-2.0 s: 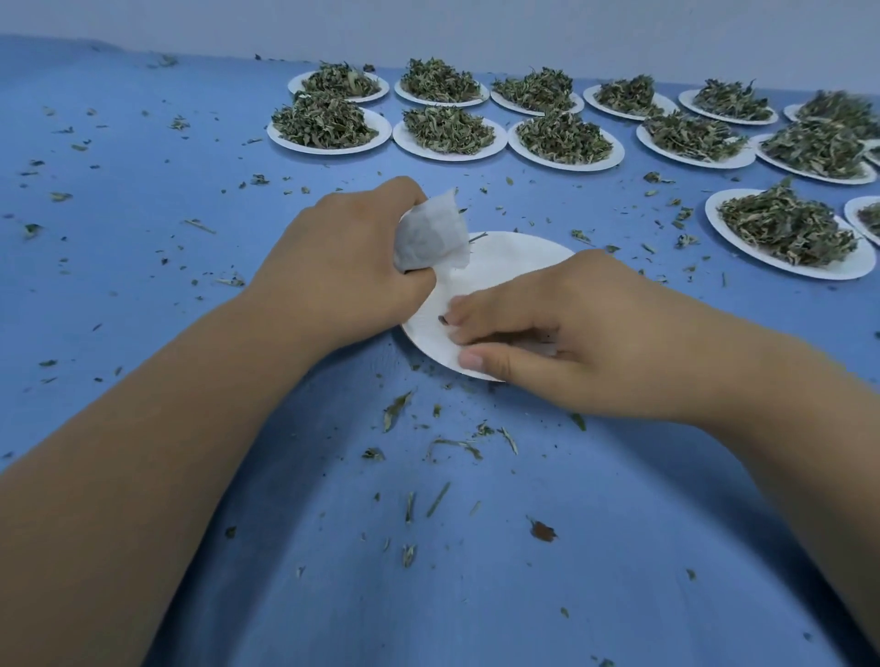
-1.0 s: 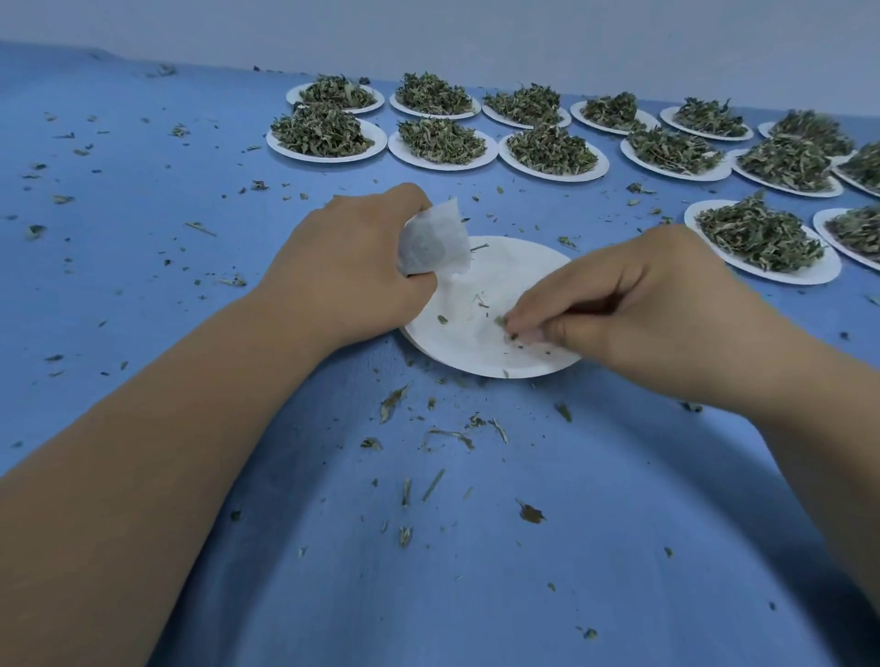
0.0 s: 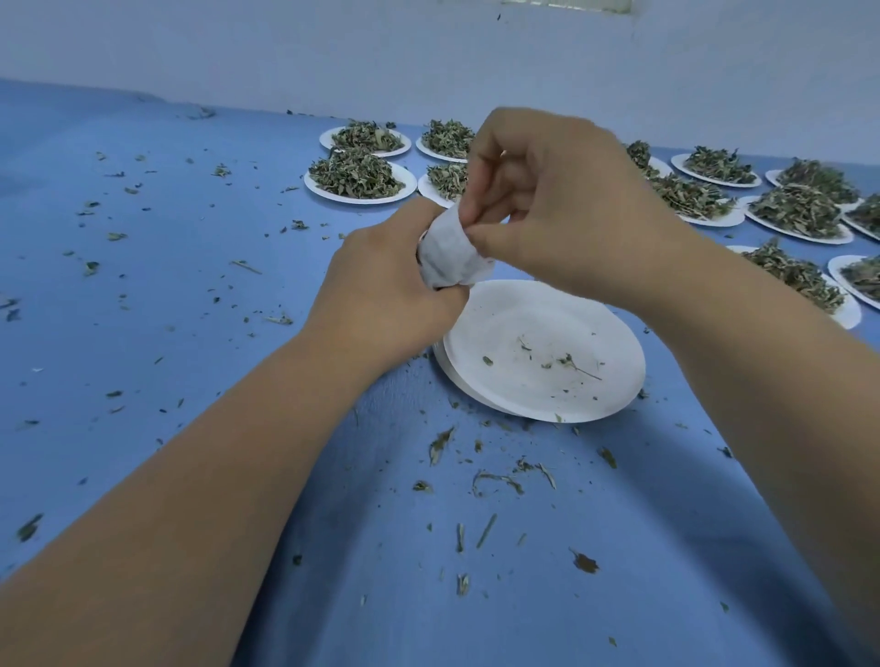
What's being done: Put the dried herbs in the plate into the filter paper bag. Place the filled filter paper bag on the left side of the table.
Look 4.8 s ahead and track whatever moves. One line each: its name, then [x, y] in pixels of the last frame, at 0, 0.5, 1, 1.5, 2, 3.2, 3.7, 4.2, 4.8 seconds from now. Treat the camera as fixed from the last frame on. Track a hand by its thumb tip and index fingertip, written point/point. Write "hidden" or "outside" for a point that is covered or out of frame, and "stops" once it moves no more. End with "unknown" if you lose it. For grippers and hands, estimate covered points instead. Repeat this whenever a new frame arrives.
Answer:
white filter paper bag: [451, 252] [446, 242] [421, 220] [416, 220] [422, 234] outside outside outside outside
left hand: [464, 277]/[444, 249] [473, 260]/[451, 240] [449, 242]/[418, 236] [439, 244]/[420, 227] [453, 261]/[435, 245] outside/[34, 91] outside outside outside
right hand: [487, 232]/[475, 203] [508, 225]/[439, 181] [494, 223]/[460, 195] [470, 251]/[442, 194] [445, 272]/[427, 206] [46, 132]/[104, 98] outside outside outside

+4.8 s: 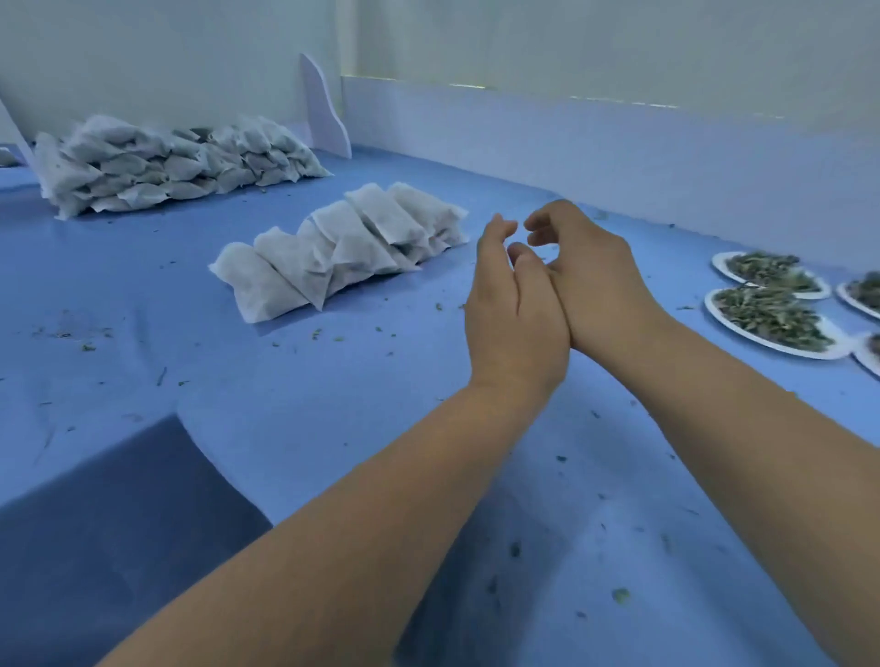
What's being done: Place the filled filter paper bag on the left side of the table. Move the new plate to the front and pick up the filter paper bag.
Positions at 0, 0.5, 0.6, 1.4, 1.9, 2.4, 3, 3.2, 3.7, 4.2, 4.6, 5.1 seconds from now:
left hand: [517, 255]/[522, 223] outside outside unknown
right hand: [524, 252]/[528, 224] outside outside unknown

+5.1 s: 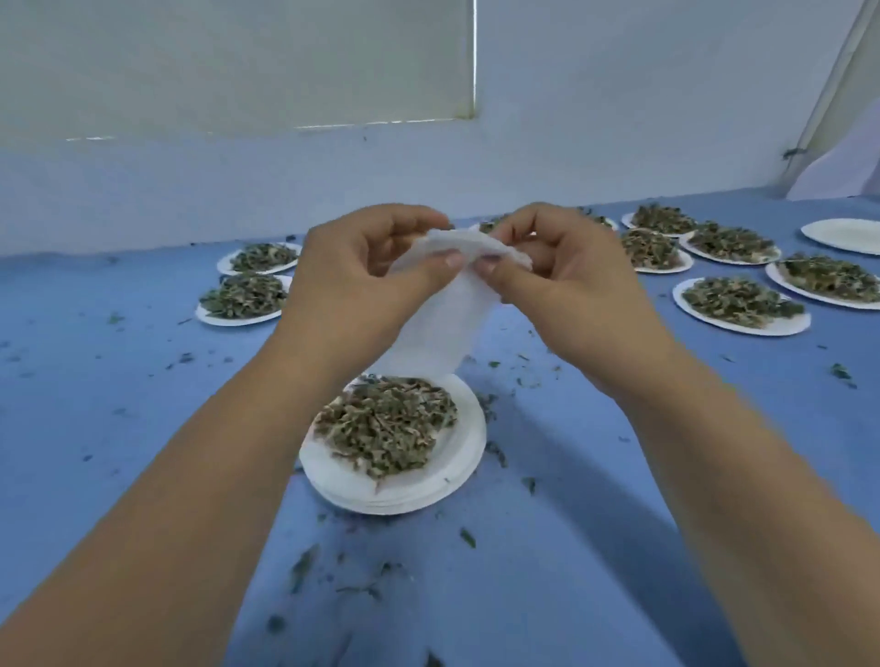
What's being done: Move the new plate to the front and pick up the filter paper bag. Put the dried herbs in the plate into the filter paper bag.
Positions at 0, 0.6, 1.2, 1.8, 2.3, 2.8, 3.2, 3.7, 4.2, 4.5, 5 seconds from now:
pile of dried herbs: [386, 422] [386, 422] [386, 422] [386, 422] [386, 422] [386, 422] [383, 412] [367, 401] [363, 414] [370, 419] [370, 424]
white filter paper bag: [447, 300] [163, 292] [209, 351] [230, 348] [244, 358] [299, 396] [305, 394] [316, 381] [310, 385] [320, 391] [311, 390]
left hand: [460, 251]/[454, 220] [154, 297]/[155, 304] [240, 380]/[210, 295] [242, 369]/[235, 316] [229, 375]/[239, 329] [267, 411]/[297, 364] [276, 409]/[300, 363] [279, 406]/[295, 357] [290, 409]/[294, 374] [294, 407]/[305, 378] [308, 413]/[306, 380]
right hand: [485, 257]/[490, 257] [235, 291]/[216, 266] [236, 348]/[220, 349] [180, 404]/[264, 389] [260, 368]/[250, 360] [361, 432]/[329, 388] [376, 411]/[348, 385] [339, 378]/[310, 343] [354, 394]/[316, 381] [343, 385]/[341, 365] [336, 419]/[319, 389]

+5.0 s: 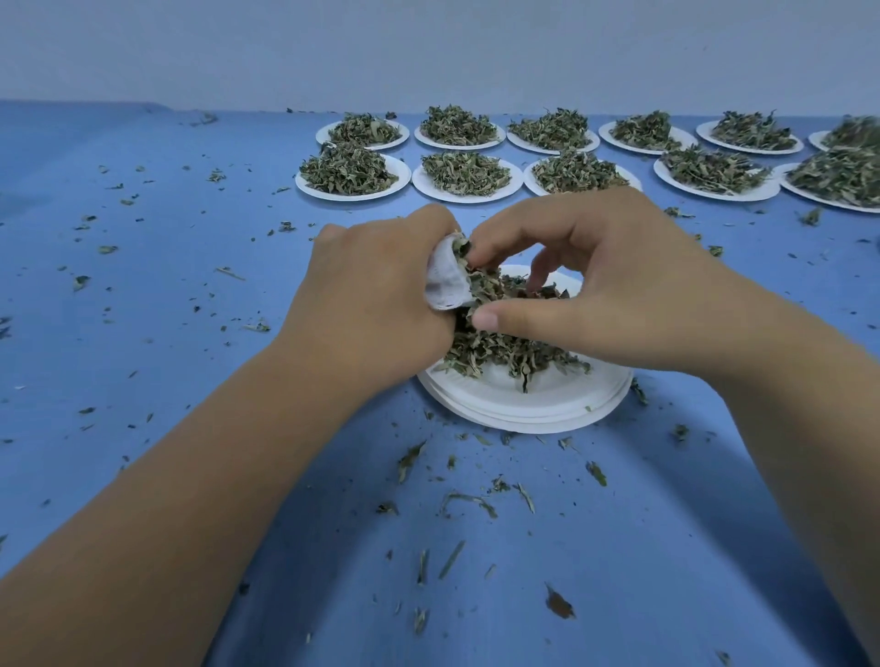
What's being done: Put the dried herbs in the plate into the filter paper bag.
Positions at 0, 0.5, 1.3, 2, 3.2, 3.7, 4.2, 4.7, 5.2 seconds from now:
pile of dried herbs: [506, 327] [505, 336] [498, 336] [505, 333] [497, 329] [509, 315] [509, 314] [503, 300] [504, 293]
white filter paper bag: [447, 275] [449, 281] [439, 284] [443, 292] [419, 239] [417, 260] [430, 275] [437, 277] [440, 276]
left hand: [441, 300]/[441, 262] [439, 297]/[446, 265] [428, 297]/[455, 254] [456, 298]/[472, 275] [426, 277]/[416, 237] [383, 288]/[394, 269] [393, 288]/[402, 265] [402, 297]/[417, 262] [413, 301]/[420, 269]
right hand: [482, 311]/[469, 272] [477, 281]/[481, 258] [494, 296]/[447, 301] [492, 317]/[441, 301] [500, 251]/[496, 210] [508, 307]/[484, 255] [506, 314]/[480, 277] [497, 303]/[489, 256] [489, 271]/[504, 249]

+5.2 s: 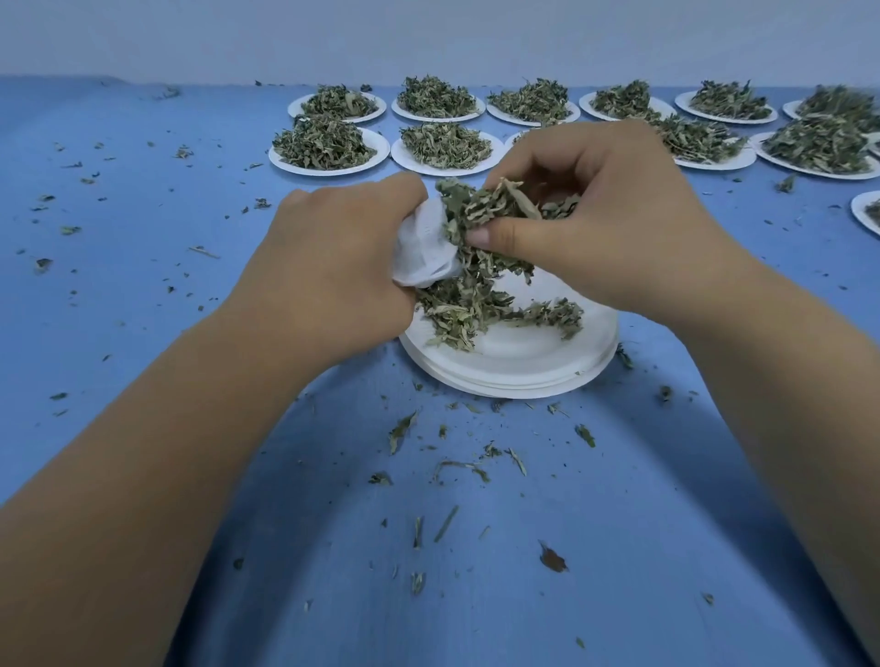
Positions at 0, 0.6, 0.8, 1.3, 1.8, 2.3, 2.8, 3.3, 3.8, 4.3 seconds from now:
pile of dried herbs: [490, 259] [491, 269] [490, 270] [485, 288] [490, 306] [499, 313] [491, 309] [478, 310] stops
white filter paper bag: [424, 246] [419, 256] [425, 250] [431, 256] [424, 255] [450, 267] [428, 250] [414, 235] [414, 229] [421, 232]
left hand: [398, 273]/[403, 239] [403, 279]/[407, 243] [406, 277]/[415, 243] [414, 283]/[415, 258] [411, 275]/[415, 245] [445, 275]/[447, 258] [432, 254]/[432, 237] [410, 235]/[420, 232] [422, 237]/[429, 216] [424, 235]/[428, 220]
right hand: [474, 237]/[489, 214] [460, 268]/[447, 237] [481, 254]/[457, 220] [476, 255]/[461, 249] [471, 263]/[451, 241] [465, 245]/[475, 205] [467, 249]/[434, 272] [480, 269]/[425, 259] [491, 244]/[433, 227] [489, 248]/[441, 239]

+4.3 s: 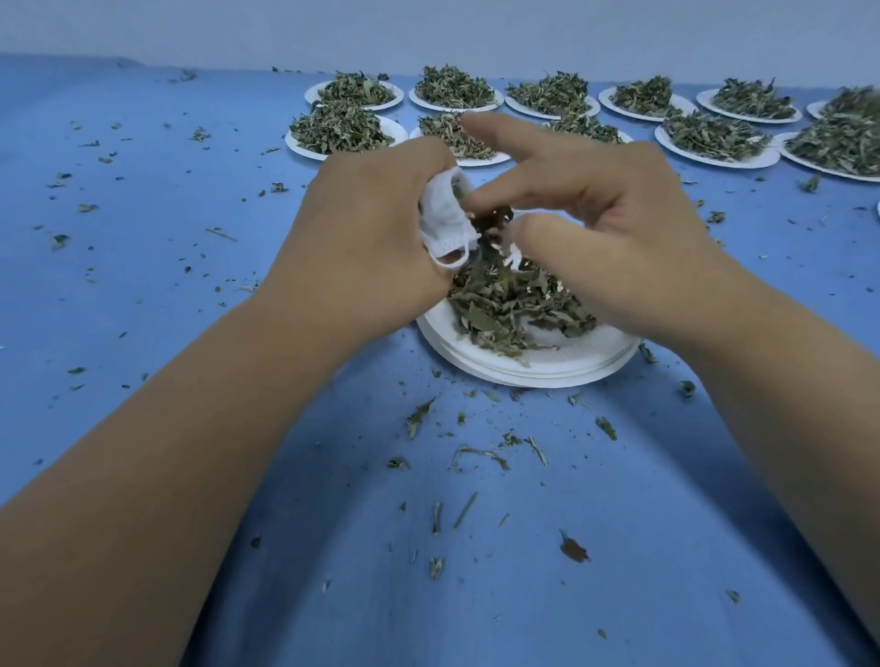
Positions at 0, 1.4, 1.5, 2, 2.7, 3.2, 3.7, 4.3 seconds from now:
pile of dried herbs: [512, 298] [500, 306] [500, 306] [500, 306] [500, 306] [500, 306] [494, 289] [513, 295]
white filter paper bag: [445, 216] [431, 225] [426, 220] [424, 220] [424, 200] [440, 225] [396, 212] [446, 254]
left hand: [449, 220]/[453, 204] [438, 234]/[452, 206] [431, 225]/[446, 194] [442, 226]/[446, 192] [428, 214]/[439, 200] [441, 229]/[457, 191] [385, 236]/[400, 171] [415, 272]/[457, 192]
right hand: [517, 234]/[468, 223] [493, 260]/[431, 247] [493, 249]/[435, 226] [449, 245]/[460, 226] [481, 243]/[484, 234] [460, 226]/[468, 191] [459, 313]/[440, 255] [493, 322]/[470, 269]

